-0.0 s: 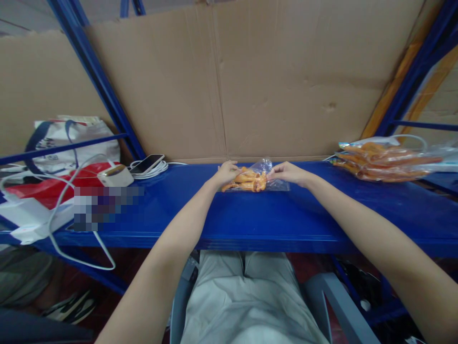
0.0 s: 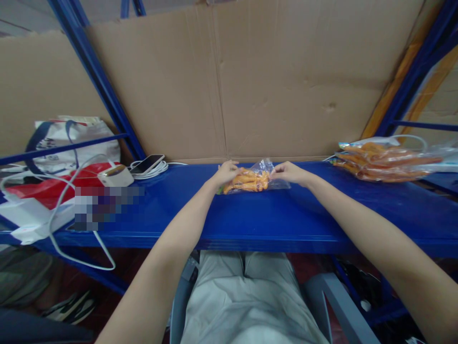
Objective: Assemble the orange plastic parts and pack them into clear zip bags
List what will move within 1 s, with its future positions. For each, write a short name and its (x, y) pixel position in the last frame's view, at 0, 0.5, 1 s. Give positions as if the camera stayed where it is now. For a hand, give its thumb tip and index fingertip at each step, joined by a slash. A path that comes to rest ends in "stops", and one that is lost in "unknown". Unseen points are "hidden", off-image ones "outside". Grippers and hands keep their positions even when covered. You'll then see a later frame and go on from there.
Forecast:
clear zip bag of orange plastic parts: (249, 179) (254, 186) (257, 189)
right hand: (267, 178)/(270, 179) (275, 162)/(284, 171) (270, 172)/(273, 173)

